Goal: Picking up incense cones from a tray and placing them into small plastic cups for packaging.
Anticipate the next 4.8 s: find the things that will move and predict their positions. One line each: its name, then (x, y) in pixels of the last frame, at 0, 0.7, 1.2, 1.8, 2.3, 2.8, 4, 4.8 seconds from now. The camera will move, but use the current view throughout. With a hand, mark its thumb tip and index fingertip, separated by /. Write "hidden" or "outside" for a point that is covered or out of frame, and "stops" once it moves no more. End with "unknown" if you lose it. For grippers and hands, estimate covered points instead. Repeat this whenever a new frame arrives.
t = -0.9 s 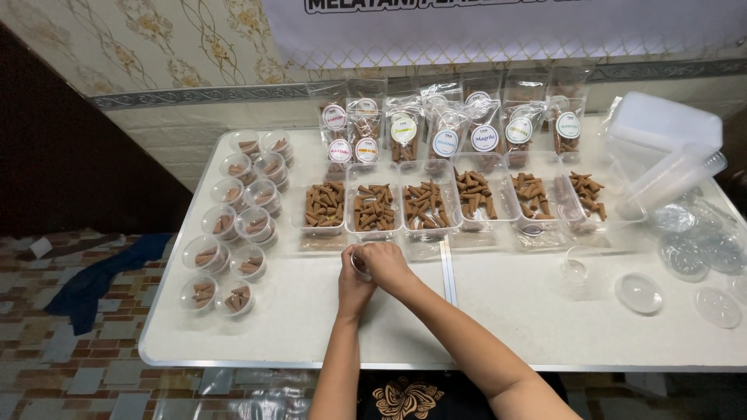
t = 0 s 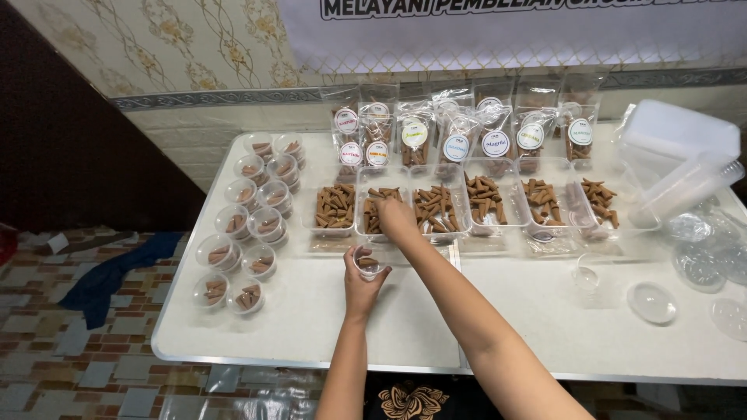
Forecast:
brown incense cone: hidden hidden (384, 225) (373, 264) hidden hidden hidden hidden
right hand: (384, 215)/(378, 212) (385, 211)/(382, 206) (383, 232)/(383, 226) (382, 271)/(381, 271) (376, 270)/(379, 273) (376, 267)/(378, 269) (383, 219)/(375, 212) (380, 215)/(378, 210)

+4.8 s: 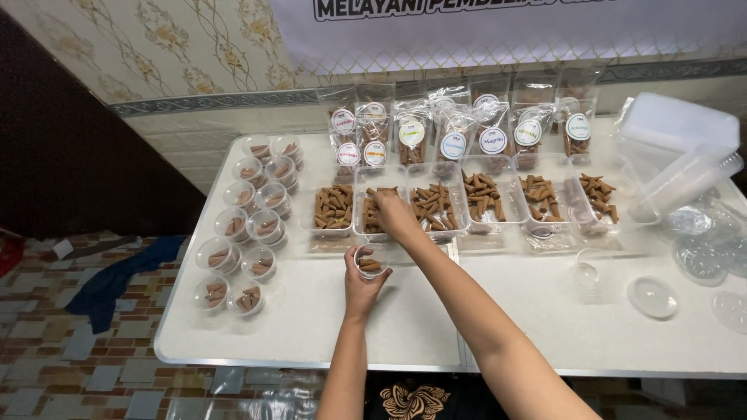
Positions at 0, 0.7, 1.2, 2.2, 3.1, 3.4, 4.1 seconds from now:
right hand: (377, 215)/(375, 209) (382, 266)/(381, 259) (380, 273)/(376, 268) (375, 277)/(374, 274) (391, 218)/(387, 219) (377, 216)/(372, 212) (376, 219)/(372, 210)

